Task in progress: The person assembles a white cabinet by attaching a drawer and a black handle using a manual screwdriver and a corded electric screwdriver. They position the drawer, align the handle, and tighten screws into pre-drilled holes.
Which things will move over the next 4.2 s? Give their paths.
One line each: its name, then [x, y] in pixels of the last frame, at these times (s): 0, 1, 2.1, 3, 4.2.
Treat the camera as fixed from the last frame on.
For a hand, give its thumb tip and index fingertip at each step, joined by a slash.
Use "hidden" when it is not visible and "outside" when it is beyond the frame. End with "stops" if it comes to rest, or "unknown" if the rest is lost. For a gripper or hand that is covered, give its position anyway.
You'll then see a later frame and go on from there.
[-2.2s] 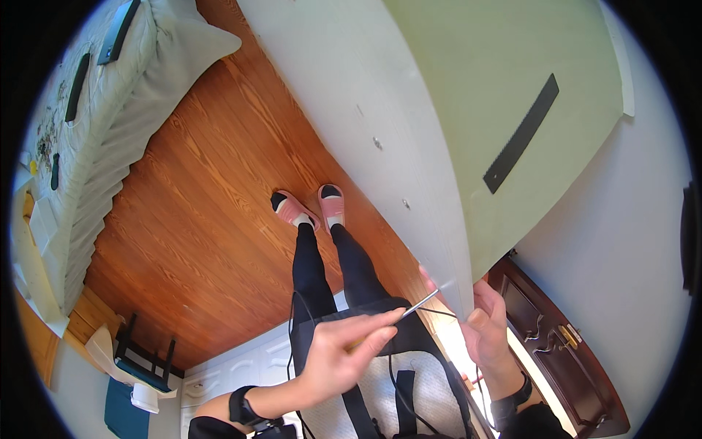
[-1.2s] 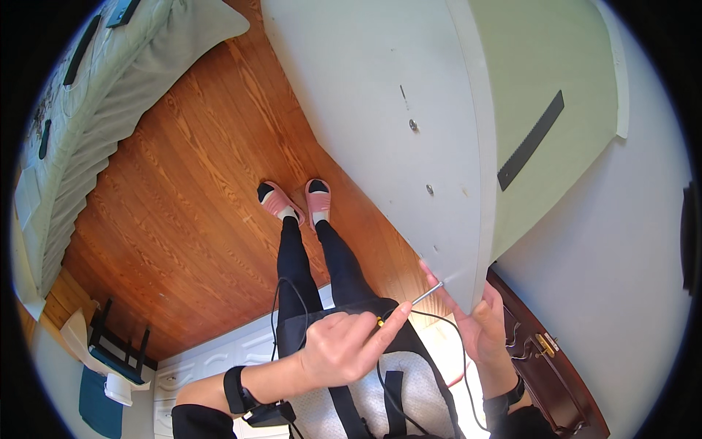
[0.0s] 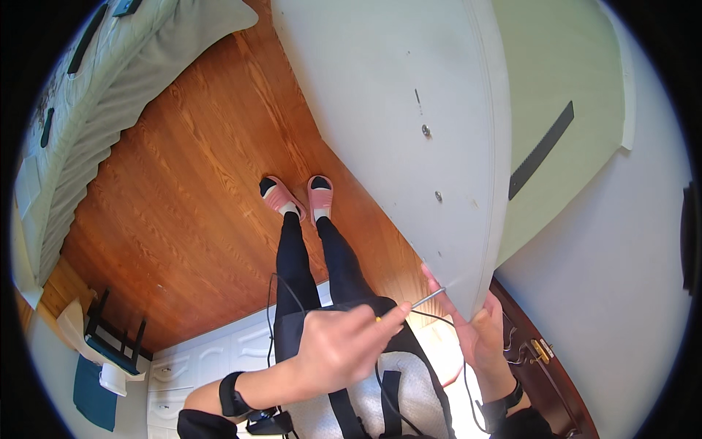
left hand: [388, 323]/[402, 298] [385, 328]/[398, 301] [398, 320]/[412, 293] [404, 317]/[413, 298] [408, 314]/[407, 301]
right hand: [485, 311]/[446, 265] [478, 306]/[443, 269] [490, 303]/[471, 247] [500, 312]/[472, 251] [438, 287]/[408, 271]

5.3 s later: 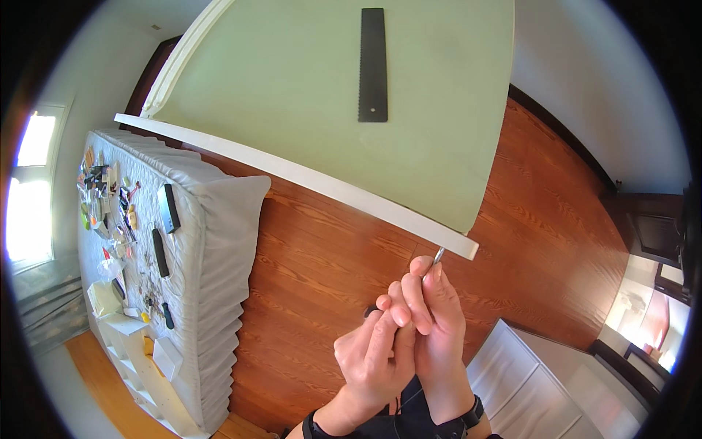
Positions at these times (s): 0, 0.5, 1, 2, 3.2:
yellow and black manual screwdriver: [415, 292] [413, 295] [411, 294] [379, 313] [376, 322]
left hand: [405, 315]/[407, 315] [403, 313]/[404, 314] [401, 312]/[403, 308] [379, 314]/[382, 312] [380, 325]/[354, 306]
right hand: [446, 267]/[406, 262] [437, 256]/[400, 255] [438, 255]/[399, 247] [431, 261]/[403, 254] [413, 257]/[426, 224]

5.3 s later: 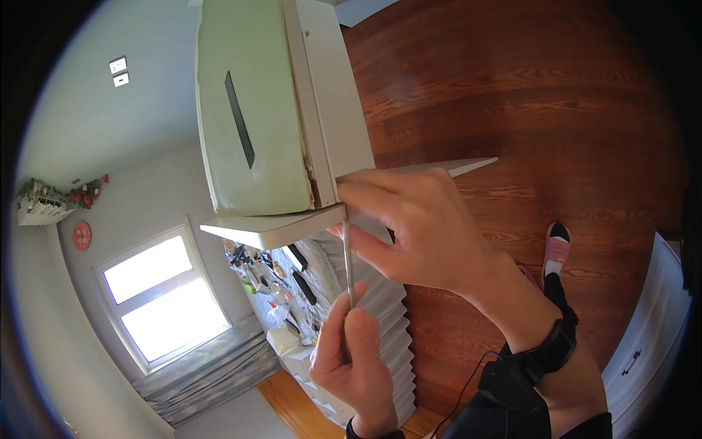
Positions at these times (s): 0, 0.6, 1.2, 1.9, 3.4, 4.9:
yellow and black manual screwdriver: [351, 302] [345, 304] [341, 300] [343, 306] [357, 295] [309, 290]
left hand: [346, 309]/[350, 287] [347, 315]/[346, 293] [337, 307]/[327, 287] [327, 311]/[331, 291] [353, 301]/[374, 288] [318, 291]/[320, 285]
right hand: [351, 228]/[347, 204] [351, 227]/[340, 198] [353, 225]/[341, 197] [358, 228]/[339, 193] [378, 215]/[360, 178] [484, 215]/[507, 198]

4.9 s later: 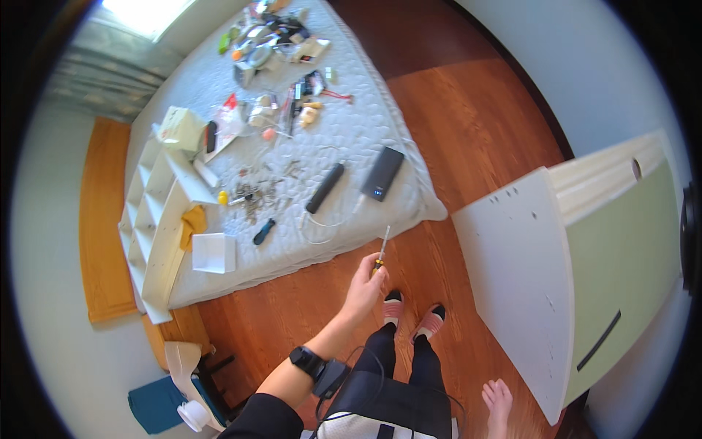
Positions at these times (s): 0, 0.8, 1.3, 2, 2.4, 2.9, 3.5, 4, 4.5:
yellow and black manual screwdriver: [381, 256] [310, 174] stops
black electric screwdriver: [325, 188] [325, 188] [325, 188] [316, 182] [482, 393] [493, 400] [453, 421] [477, 429] [506, 413]
blue-handled screwdriver: [264, 232] [264, 232] [274, 244] [253, 234] stops
white power cable: [320, 239] [320, 239] [320, 239] [335, 248] [399, 321] [429, 334] [405, 294] [441, 359] [460, 370]
left hand: [385, 269]/[383, 256] [279, 218]/[274, 209] [277, 251]/[271, 248] [322, 200]/[316, 193] [466, 398]/[481, 379] [481, 410]/[492, 390] [391, 266]/[402, 267] [459, 402]/[459, 395] [503, 424]/[492, 417]
right hand: [499, 383]/[499, 380] [425, 338]/[428, 332] [433, 340]/[434, 334] [439, 372]/[441, 364] [489, 397]/[498, 378] [523, 409]/[516, 390] [481, 418]/[471, 425] [512, 430]/[501, 410] [535, 419]/[525, 399]

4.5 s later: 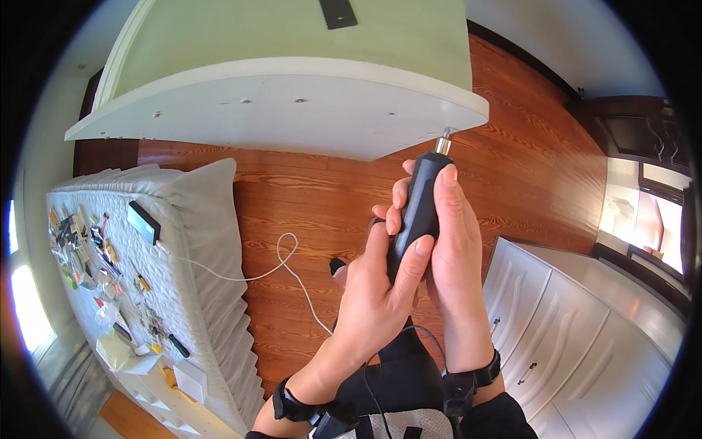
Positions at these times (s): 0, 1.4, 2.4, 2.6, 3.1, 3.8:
black electric screwdriver: [417, 219] [426, 236] [425, 232] stops
left hand: [425, 240]/[410, 248] [437, 278]/[413, 264] [435, 280]/[409, 261] [435, 279]/[410, 263] [436, 280]/[410, 263] [433, 272]/[413, 258]

